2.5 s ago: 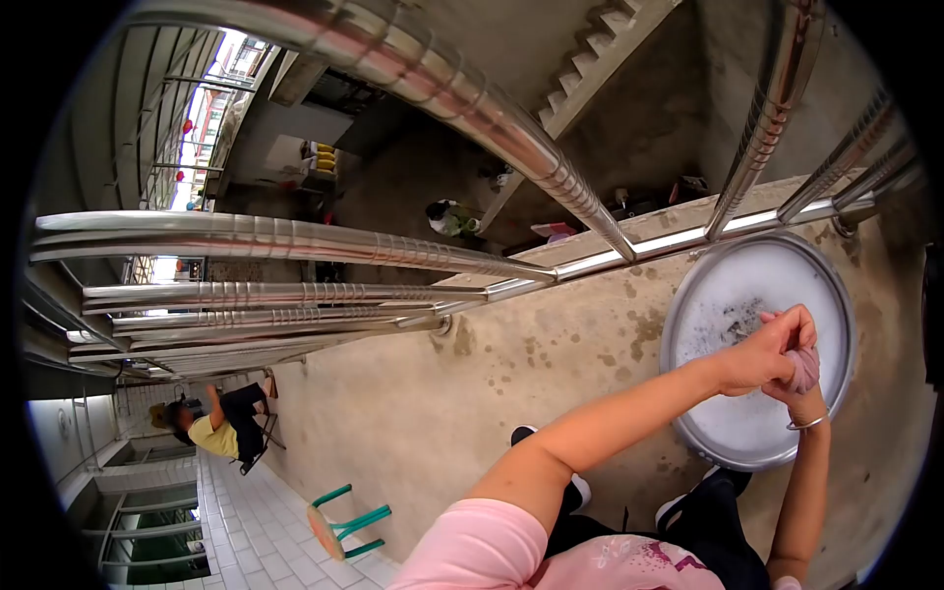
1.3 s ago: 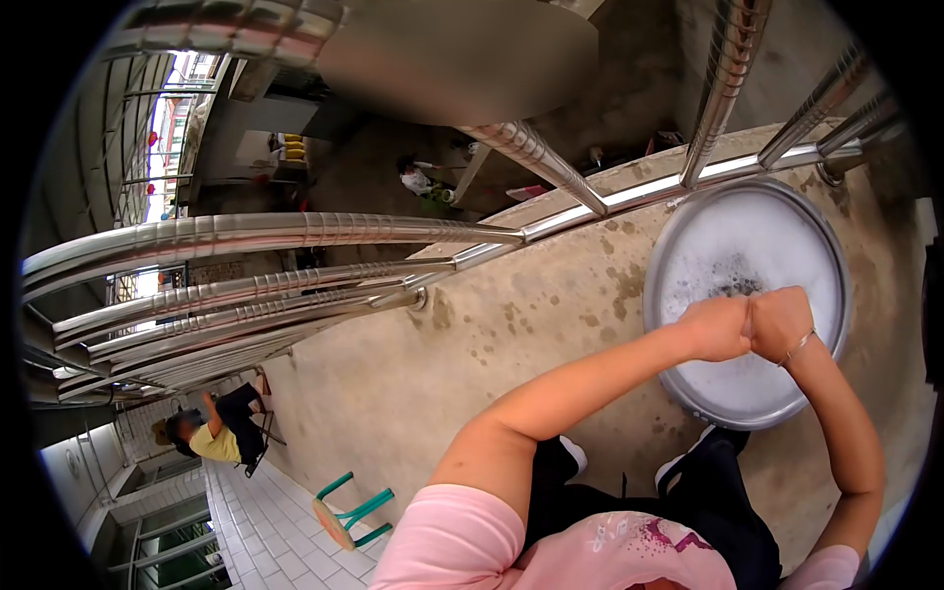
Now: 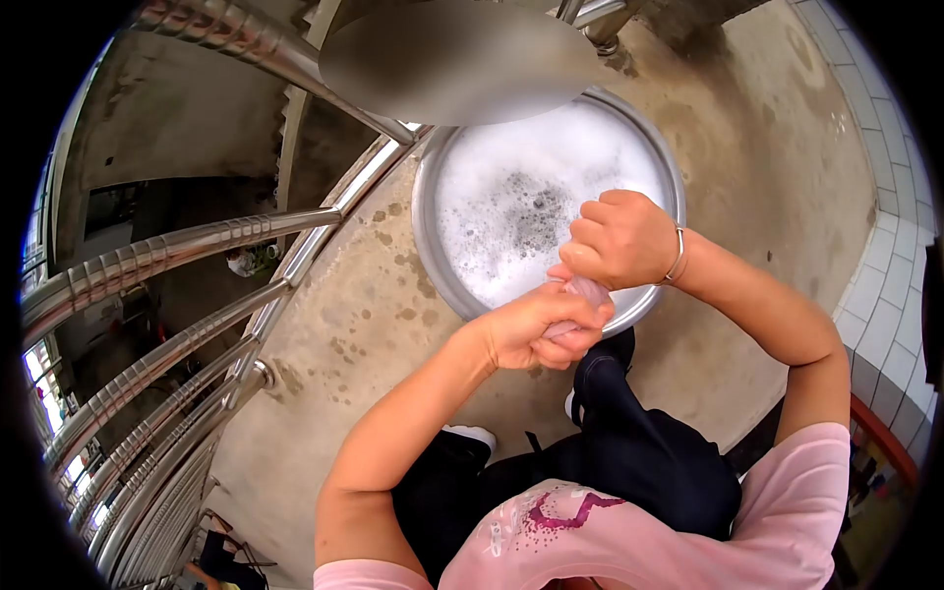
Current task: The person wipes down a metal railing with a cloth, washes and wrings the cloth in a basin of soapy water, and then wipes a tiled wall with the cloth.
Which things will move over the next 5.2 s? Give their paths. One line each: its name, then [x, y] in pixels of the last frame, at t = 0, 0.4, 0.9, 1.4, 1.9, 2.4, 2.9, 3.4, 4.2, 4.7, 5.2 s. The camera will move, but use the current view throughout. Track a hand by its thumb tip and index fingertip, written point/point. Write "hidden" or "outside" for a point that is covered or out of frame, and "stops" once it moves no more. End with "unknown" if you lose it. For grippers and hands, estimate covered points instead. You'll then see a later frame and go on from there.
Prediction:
pink cloth: [581, 299] [559, 268] [578, 303] [612, 193] [603, 4] [500, 81] [516, 121] hidden outside [480, 153] [559, 104]
left hand: [600, 314]/[597, 314] [554, 280]/[543, 270] [570, 304]/[554, 290] [613, 263]/[588, 191] [528, 248]/[522, 224] [539, 260]/[534, 233] [466, 261]/[462, 237] [453, 252]/[453, 214] outside [445, 118]/[464, 115] [565, 203]/[583, 140]
right hand: [564, 264]/[608, 256] [576, 262]/[586, 257] [583, 339]/[588, 328] [598, 187]/[593, 150] outside [520, 62]/[516, 33] [519, 108]/[516, 95] unknown

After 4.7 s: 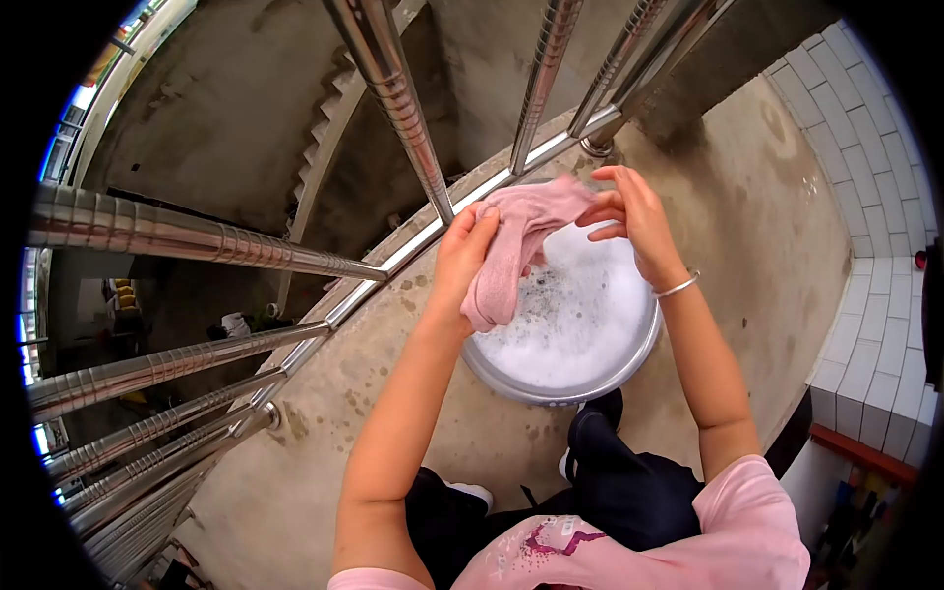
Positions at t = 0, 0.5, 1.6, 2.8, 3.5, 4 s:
pink cloth: [516, 236] [580, 209] hidden hidden hidden hidden
left hand: [499, 209]/[509, 208] [581, 265]/[590, 230] [555, 500]/[568, 485] unknown
right hand: [611, 169]/[595, 166] [611, 215]/[573, 191] unknown

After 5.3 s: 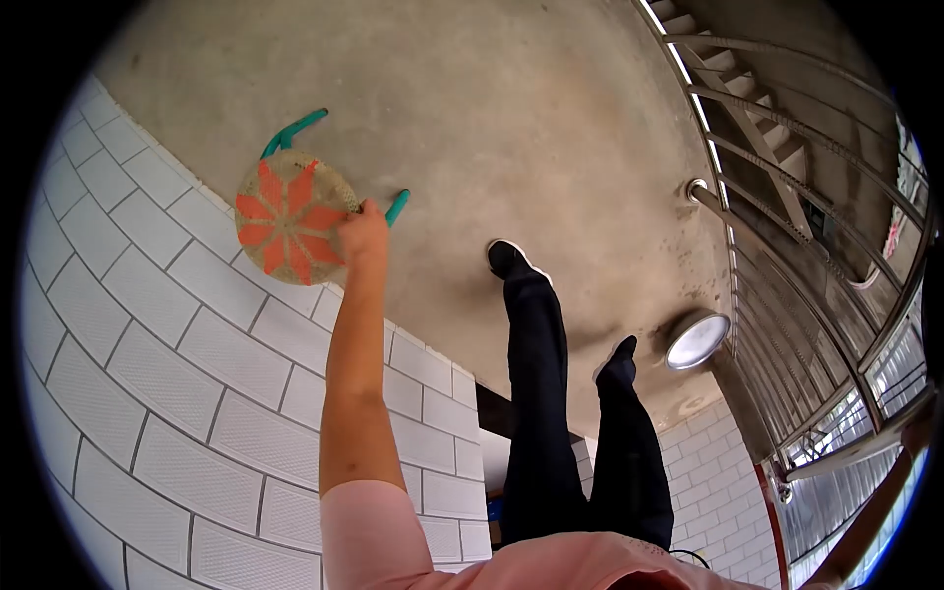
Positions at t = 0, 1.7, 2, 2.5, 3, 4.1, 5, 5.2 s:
pink cloth: hidden [707, 360] [261, 348] [190, 263] [254, 356] [309, 479] [307, 512] [301, 503]
round stool with orange pattern and green legs: [297, 217] [353, 288] [346, 364] stops
left hand: [371, 221]/[368, 209] [361, 349]/[362, 345] [267, 325]/[269, 320] [182, 272]/[190, 260] [258, 352]/[262, 340] [336, 487]/[327, 482] [300, 507]/[298, 514] [298, 501]/[296, 510]

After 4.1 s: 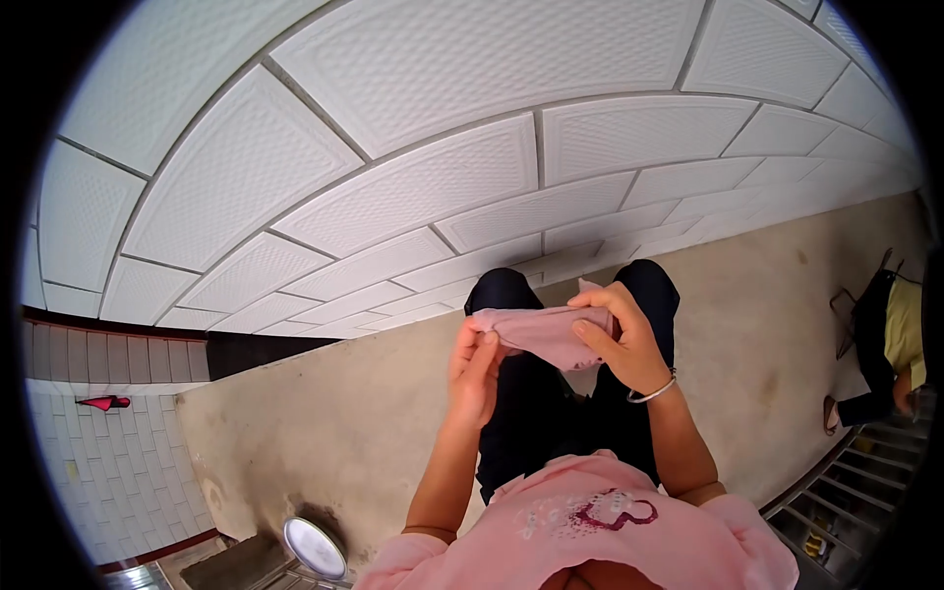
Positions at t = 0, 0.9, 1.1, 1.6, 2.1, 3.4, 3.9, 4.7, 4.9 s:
pink cloth: [546, 332] [451, 201] [473, 208] [480, 205] [487, 205] [445, 195] [448, 196] [503, 223] [384, 202]
left hand: [491, 332]/[496, 313] [463, 194]/[462, 187] [473, 201]/[469, 188] [475, 211]/[474, 205] [474, 207]/[480, 205] [455, 172]/[423, 181] [457, 171]/[424, 184] [515, 215]/[507, 210] [435, 182]/[411, 170]
right hand: [583, 324]/[580, 293] [629, 261]/[629, 259] [622, 260]/[622, 258] [618, 260]/[619, 259] [618, 264]/[619, 264] [632, 269]/[631, 268] stops

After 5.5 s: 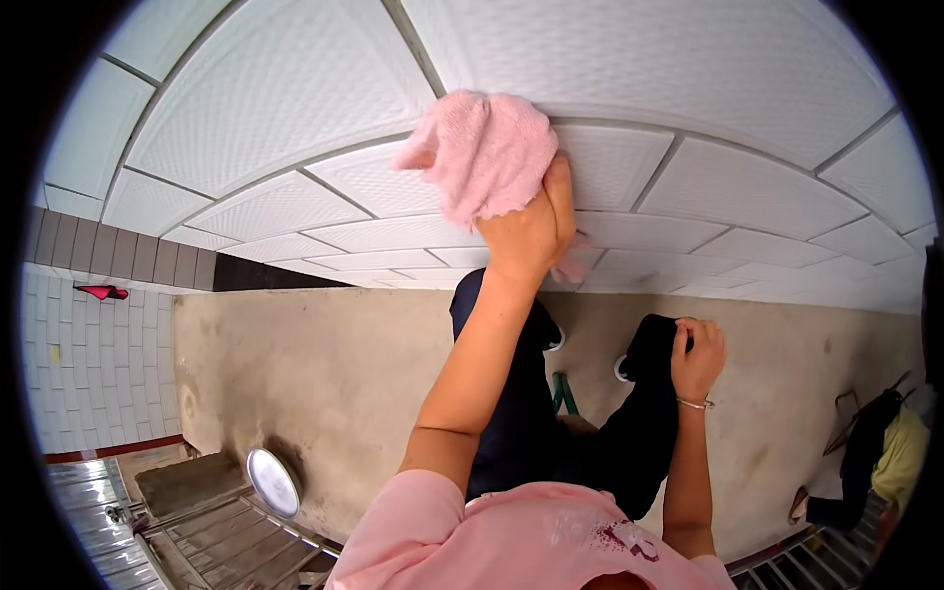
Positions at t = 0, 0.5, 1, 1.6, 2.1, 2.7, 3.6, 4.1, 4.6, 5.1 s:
pink cloth: [487, 158] [502, 189] [619, 299] [581, 261] [584, 206] [557, 180] [678, 190] [687, 267] [680, 339] [684, 344]
left hand: [567, 169]/[548, 139] [546, 196]/[540, 174] [611, 303]/[619, 281] [492, 252]/[493, 246] [484, 269]/[477, 258] [489, 270]/[484, 266] [483, 262]/[488, 265] unknown
right hand: [686, 319]/[686, 318] [689, 318]/[689, 318] [680, 323]/[647, 278] [601, 259]/[606, 236] [581, 179]/[596, 188] [566, 159]/[577, 170] [681, 159]/[696, 173] [702, 251]/[712, 253] [696, 319]/[705, 324] [701, 324]/[708, 327]

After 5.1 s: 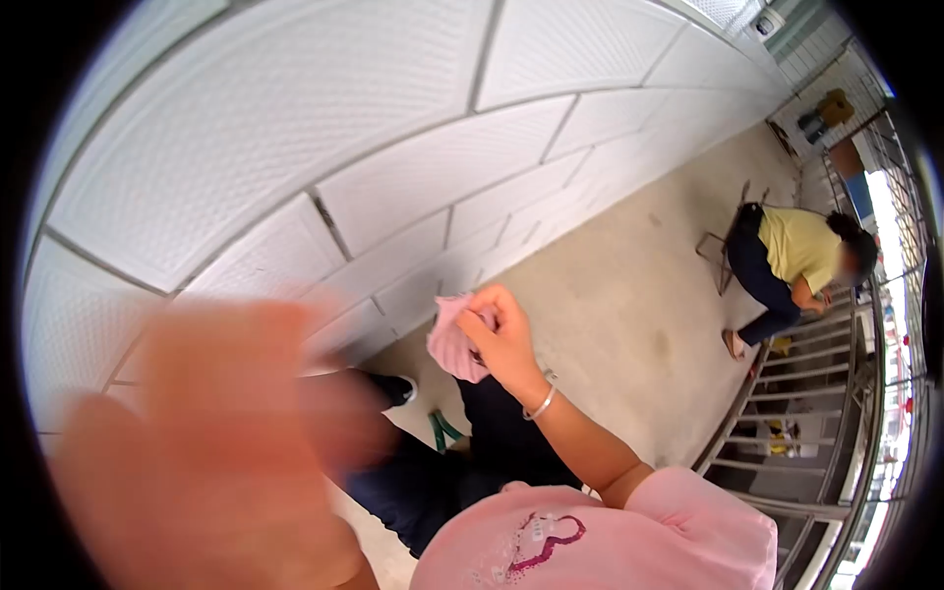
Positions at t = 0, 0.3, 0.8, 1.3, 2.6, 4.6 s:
pink cloth: [459, 336] [461, 336] [472, 206] [497, 116] [292, 43] hidden
right hand: [461, 310]/[471, 308] [464, 308]/[474, 303] [481, 174]/[495, 169] [506, 105]/[515, 95] [252, 83]/[241, 63] unknown

